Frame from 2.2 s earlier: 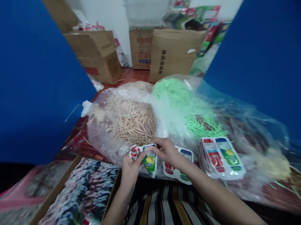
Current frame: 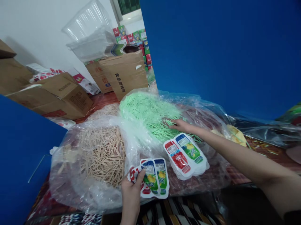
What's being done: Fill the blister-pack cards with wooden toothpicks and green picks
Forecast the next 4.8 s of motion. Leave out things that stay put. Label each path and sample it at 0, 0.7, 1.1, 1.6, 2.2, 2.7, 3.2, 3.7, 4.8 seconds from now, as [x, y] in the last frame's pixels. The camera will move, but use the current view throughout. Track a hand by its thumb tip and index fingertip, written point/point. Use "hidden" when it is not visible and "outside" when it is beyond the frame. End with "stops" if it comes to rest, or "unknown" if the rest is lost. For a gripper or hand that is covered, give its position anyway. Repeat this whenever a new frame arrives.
red and green twin-bottle pouch: [144, 175] [145, 177] [145, 178] [149, 177] [152, 173] [152, 170] [151, 170] [152, 169] [152, 164]
bunch of green picks: hidden hidden hidden [171, 121] [175, 120] [157, 136] [154, 142] [154, 139] [152, 146]
left hand: [145, 169]/[142, 169] [145, 171]/[142, 171] [145, 172]/[143, 171] [149, 170]/[146, 169] [151, 167]/[148, 167] [152, 161]/[150, 161] [151, 162]/[150, 161] [151, 162]/[151, 161] [149, 157]/[150, 157]
right hand: [170, 126]/[170, 124] [174, 129]/[169, 126] [172, 129]/[166, 127] [169, 124]/[173, 125] [169, 116]/[172, 120] [155, 138]/[154, 139] [150, 144]/[149, 148] [153, 137]/[151, 144] [151, 143]/[148, 142]

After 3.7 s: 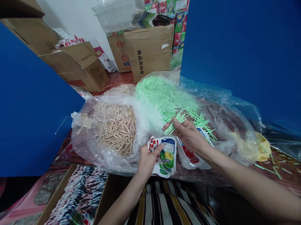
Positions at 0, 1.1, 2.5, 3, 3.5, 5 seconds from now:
red and green twin-bottle pouch: [163, 151] [163, 147] [160, 143] [167, 149] [196, 145] [198, 146]
red and green twin-bottle pouch: [161, 166] [161, 166] [161, 166] [161, 166] [161, 166] [160, 159]
bunch of green picks: [175, 123] [171, 129] hidden hidden hidden hidden
left hand: [163, 144]/[162, 144] [162, 140]/[162, 140] [158, 144]/[155, 141] [165, 149]/[162, 145] [177, 152]/[175, 149] [148, 151]/[147, 153]
right hand: [175, 121]/[169, 127] [171, 126]/[166, 125] [165, 141]/[165, 136] [174, 152]/[173, 138] [201, 143]/[207, 124] [172, 126]/[170, 123]

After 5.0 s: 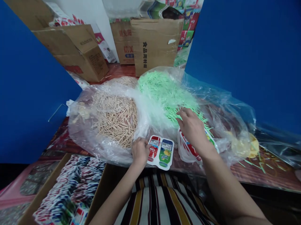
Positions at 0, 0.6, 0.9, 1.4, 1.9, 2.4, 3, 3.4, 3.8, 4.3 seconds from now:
red and green twin-bottle pouch: [160, 152] [150, 146] [142, 155] [107, 154] [96, 157] [102, 150] [97, 151] [98, 151] [103, 149] [106, 143]
left hand: [149, 144]/[148, 145] [149, 140]/[150, 144] [142, 142]/[143, 149] [99, 150]/[104, 149] [90, 151]/[93, 150] [98, 148]/[103, 149] [92, 147]/[97, 148] [93, 148]/[98, 149] [97, 144]/[102, 145] [104, 138]/[109, 140]
right hand: [177, 119]/[175, 117] [155, 135]/[154, 137] [146, 138]/[150, 141] [122, 122]/[129, 124] [121, 127]/[124, 126] [119, 125]/[122, 124] [120, 128]/[122, 124] [117, 124]/[120, 123] [118, 123]/[121, 124] [119, 116]/[119, 122]

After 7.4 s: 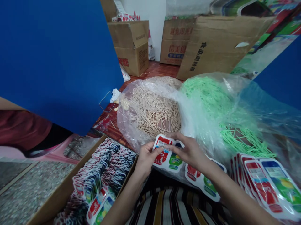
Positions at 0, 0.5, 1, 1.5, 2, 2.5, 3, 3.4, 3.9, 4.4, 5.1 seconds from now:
red and green twin-bottle pouch: [169, 153] [171, 154] [169, 155] [175, 161] [192, 168] [201, 180] [214, 173] [227, 174] [234, 171] [231, 167] [236, 167]
bunch of wooden toothpicks: hidden hidden hidden [169, 164] [184, 173] hidden hidden hidden hidden hidden hidden
left hand: [164, 148]/[163, 147] [170, 156]/[167, 154] [165, 154]/[166, 150] [168, 161]/[174, 155] [180, 168]/[185, 161] [194, 175]/[197, 166] [220, 170]/[214, 165] [236, 171]/[224, 165] [244, 171]/[230, 167] [241, 167]/[227, 161] [248, 168]/[230, 162]
right hand: [168, 146]/[166, 140] [170, 149]/[166, 142] [178, 155]/[173, 157] [189, 172]/[179, 172] [208, 181]/[199, 177] [209, 175]/[205, 173] [226, 162]/[224, 166] [267, 151]/[254, 153] [238, 146]/[240, 145] [253, 144]/[246, 140] [258, 134]/[248, 138]

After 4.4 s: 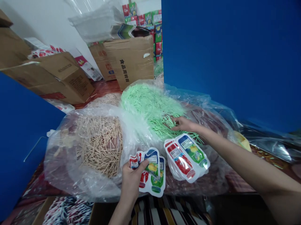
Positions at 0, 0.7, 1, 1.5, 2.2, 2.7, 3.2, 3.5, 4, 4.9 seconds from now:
bunch of green picks: hidden hidden [174, 118] [176, 119] [172, 119] [174, 115] [176, 117] [173, 122] [176, 112] [169, 113]
right hand: [171, 128]/[170, 126] [172, 118]/[173, 123] [171, 122]/[171, 123] [171, 122]/[171, 120] [171, 120]/[168, 116] [170, 117]/[170, 114] [171, 119]/[174, 118] [170, 130]/[172, 123] [171, 113]/[170, 113] [166, 114]/[166, 114]

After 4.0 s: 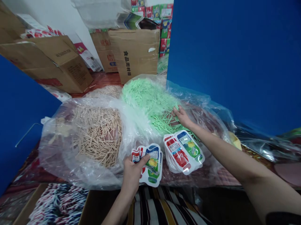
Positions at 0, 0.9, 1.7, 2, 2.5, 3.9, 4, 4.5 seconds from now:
red and green twin-bottle pouch: [147, 159] [151, 157] [152, 158] [152, 158] [147, 159] [151, 166] [154, 170] [181, 150]
bunch of green picks: [177, 109] [172, 109] [167, 120] [159, 132] [153, 141] hidden hidden hidden
left hand: [151, 155]/[147, 154] [153, 151]/[151, 151] [157, 152]/[153, 149] [155, 153]/[152, 149] [148, 154]/[146, 152] [149, 168]/[147, 161] [152, 172]/[150, 166] [150, 162]/[145, 158]
right hand: [172, 110]/[171, 110] [168, 110]/[168, 110] [165, 116]/[165, 115] [156, 130]/[157, 132] [150, 143]/[144, 136] [157, 166]/[157, 159] [161, 170]/[160, 158] [187, 143]/[189, 129]

